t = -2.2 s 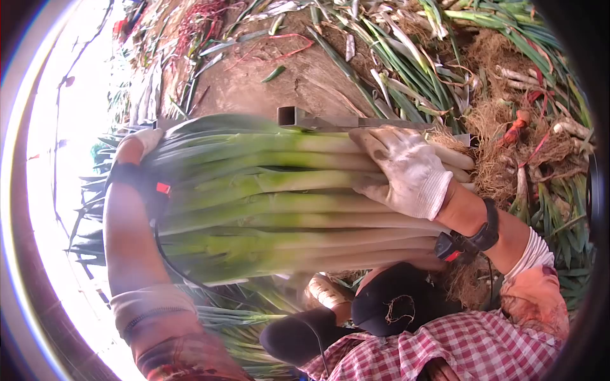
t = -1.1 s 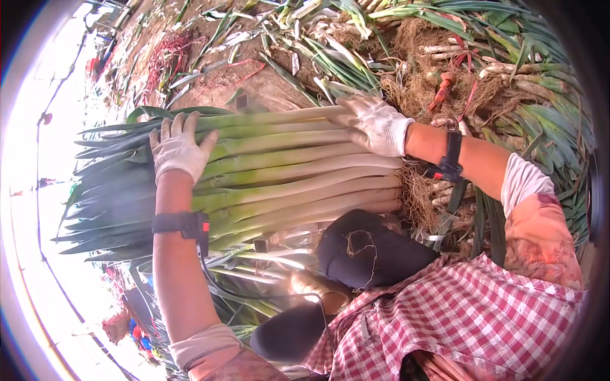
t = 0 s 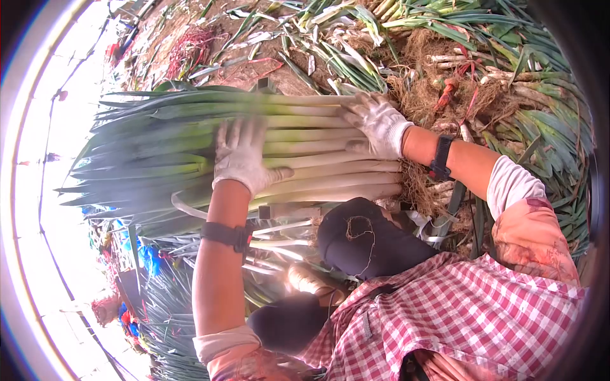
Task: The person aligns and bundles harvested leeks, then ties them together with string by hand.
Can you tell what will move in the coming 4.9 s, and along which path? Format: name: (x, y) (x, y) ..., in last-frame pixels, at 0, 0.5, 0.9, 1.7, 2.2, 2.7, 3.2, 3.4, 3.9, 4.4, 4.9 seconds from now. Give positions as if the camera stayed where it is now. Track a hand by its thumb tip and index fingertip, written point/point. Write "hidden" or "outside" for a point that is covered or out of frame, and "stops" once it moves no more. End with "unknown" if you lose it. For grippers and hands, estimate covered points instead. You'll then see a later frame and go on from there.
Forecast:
single leek with roots: hidden hidden hidden hidden hidden hidden hidden hidden (242, 339) (255, 287) (226, 303)
stacked bundle of leeks: (243, 152) (248, 152) (241, 149) (235, 150) (241, 147) (241, 145) (241, 142) (243, 140) (244, 147) stops
left hand: (284, 160)/(261, 117) (291, 162)/(265, 118) (288, 163)/(268, 124) (260, 195)/(242, 165) (258, 185)/(245, 160) (260, 181)/(246, 153) (261, 176)/(249, 153) (257, 183)/(249, 156) (218, 357)/(212, 349) (296, 308)/(292, 313) (259, 323)/(260, 314)
right hand: (349, 144)/(341, 108) (349, 143)/(343, 109) (348, 141)/(344, 107) (349, 141)/(344, 107) (348, 140)/(341, 104) (349, 176)/(339, 127) unknown

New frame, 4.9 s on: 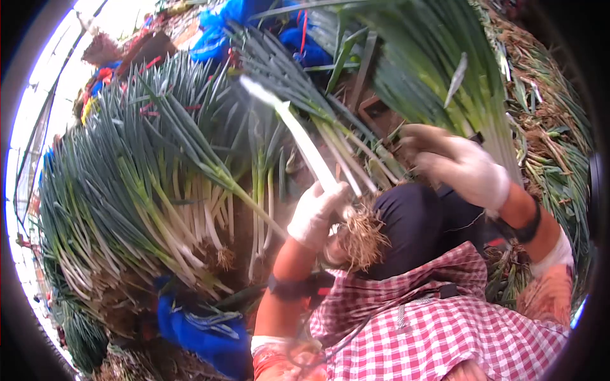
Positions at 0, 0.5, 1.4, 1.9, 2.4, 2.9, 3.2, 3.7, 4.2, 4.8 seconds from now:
single leek with roots: (297, 133) (407, 146) (467, 161) (469, 177) (427, 169) (476, 156) (489, 158) (438, 187) (411, 212) (460, 127)
left hand: (346, 191)/(346, 186) (431, 171)/(446, 185) (414, 60)/(421, 53) (384, 69)/(377, 69) (379, 86)/(371, 84) (460, 41)/(447, 42) (443, 22)/(466, 28) (307, 40)/(325, 43) (155, 121)/(163, 122) (323, 181)/(313, 181)
right hand: (426, 160)/(410, 132) (465, 198)/(451, 189) (503, 262)/(508, 255) (513, 259)/(520, 253) (501, 296)/(506, 291) (492, 246)/(504, 229) (503, 268)/(506, 254) (503, 287)/(501, 274) (519, 294)/(510, 288) (534, 229)/(528, 217)

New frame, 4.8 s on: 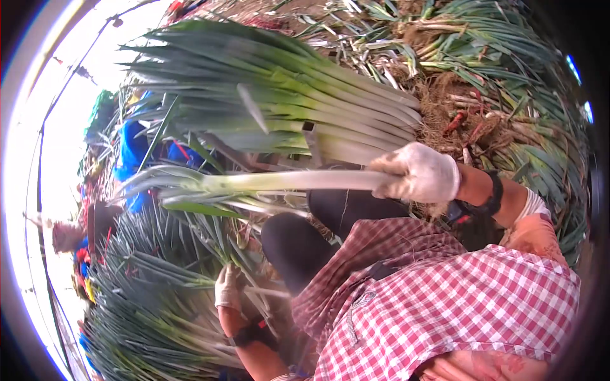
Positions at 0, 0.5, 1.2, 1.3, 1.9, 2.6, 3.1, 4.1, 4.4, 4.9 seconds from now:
single leek with roots: (243, 182) (246, 10) (274, 21) (290, 15) (294, 22) (261, 133) (249, 132) (250, 134) (252, 131) (252, 129)
left hand: (229, 265)/(232, 263) (269, 139)/(267, 135) (272, 133)/(266, 122) (274, 134)/(268, 123) (271, 128)/(265, 120) (250, 121)/(257, 126) (263, 123)/(268, 122) (264, 125)/(268, 123) (266, 123)/(270, 120) (259, 118)/(263, 118)
right hand: (377, 193)/(369, 182) (360, 60)/(354, 38) (386, 74)/(380, 55) (394, 74)/(389, 51) (402, 87)/(398, 66) (348, 181)/(347, 160) (372, 144)/(372, 117) (358, 111)/(362, 95) (361, 110)/(366, 96) (354, 187)/(352, 161)

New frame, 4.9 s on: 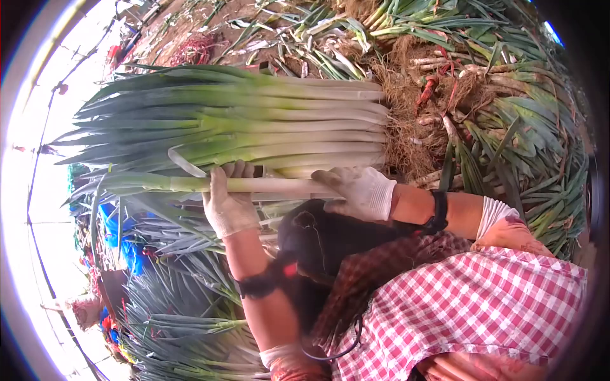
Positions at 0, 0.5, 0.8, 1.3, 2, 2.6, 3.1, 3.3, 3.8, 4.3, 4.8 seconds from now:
single leek with roots: (212, 185) (219, 163) (222, 161) (221, 159) (227, 155) (217, 158) (213, 160) (214, 160) (214, 153) (221, 161) (240, 157)
left hand: (215, 171)/(219, 166) (211, 158)/(211, 159) (215, 154)/(218, 157) (216, 153)/(217, 147) (218, 152)/(218, 152) (220, 152)/(216, 152) (217, 154)/(212, 152) (219, 155)/(215, 152) (236, 155)/(208, 166) (228, 175)/(210, 175) (231, 152)/(202, 162)
right hand: (328, 208)/(320, 179) (345, 164)/(349, 148) (345, 163)/(353, 149) (346, 167)/(353, 152) (338, 160)/(344, 144) (329, 164)/(346, 151) (330, 161)/(341, 147) (329, 160)/(342, 147) unknown

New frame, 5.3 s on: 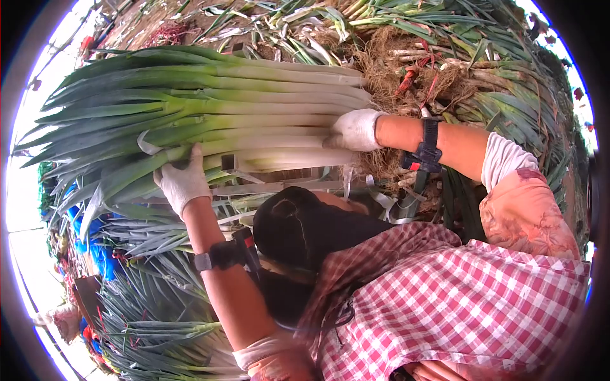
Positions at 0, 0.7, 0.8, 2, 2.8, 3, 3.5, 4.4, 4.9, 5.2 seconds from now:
single leek with roots: (210, 148) (212, 148) (211, 148) (207, 149) (200, 153) (192, 156) (181, 158) (201, 158) (207, 149) (207, 149)
left hand: (200, 143)/(168, 158) (204, 148)/(173, 153) (202, 147)/(172, 153) (203, 143)/(162, 154) (184, 160)/(156, 174) (150, 169)/(143, 194) (110, 162)/(103, 192) (99, 177)/(102, 172) (144, 231)/(146, 232) (192, 169)/(184, 145)
right hand: (327, 146)/(338, 140) (339, 146)/(353, 141) (337, 144)/(351, 140) (336, 145)/(350, 136) (342, 158)/(342, 146) (332, 163)/(335, 151) (331, 169)/(333, 146) (335, 171)/(339, 148) (339, 166)/(337, 146) (349, 156)/(348, 138)

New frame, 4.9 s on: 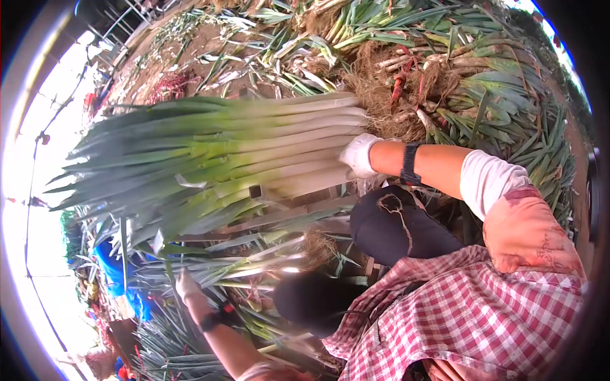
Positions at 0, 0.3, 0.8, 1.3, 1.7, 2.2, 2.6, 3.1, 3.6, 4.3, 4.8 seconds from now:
stacked bundle of leeks: (219, 154) (219, 154) (230, 158) (231, 158) (237, 158) (237, 162) (237, 158) (234, 160) (231, 161) (229, 161) (231, 156)
left hand: (181, 265)/(182, 267) (228, 193)/(219, 174) (249, 123)/(234, 105) (249, 124)/(236, 113) (248, 123)/(236, 113) (248, 120)/(237, 113) (247, 120)/(236, 113) (246, 117)/(229, 109) (246, 112)/(234, 99) (226, 111)/(212, 96) (217, 158)/(201, 137)
right hand: (351, 177)/(346, 160) (357, 166)/(354, 151) (358, 127)/(341, 103) (359, 126)/(347, 109) (353, 121)/(343, 107) (331, 103)/(327, 104) (330, 97)/(328, 96) (324, 102)/(320, 86) (321, 111)/(316, 96) (320, 109)/(315, 93) (321, 117)/(314, 96)

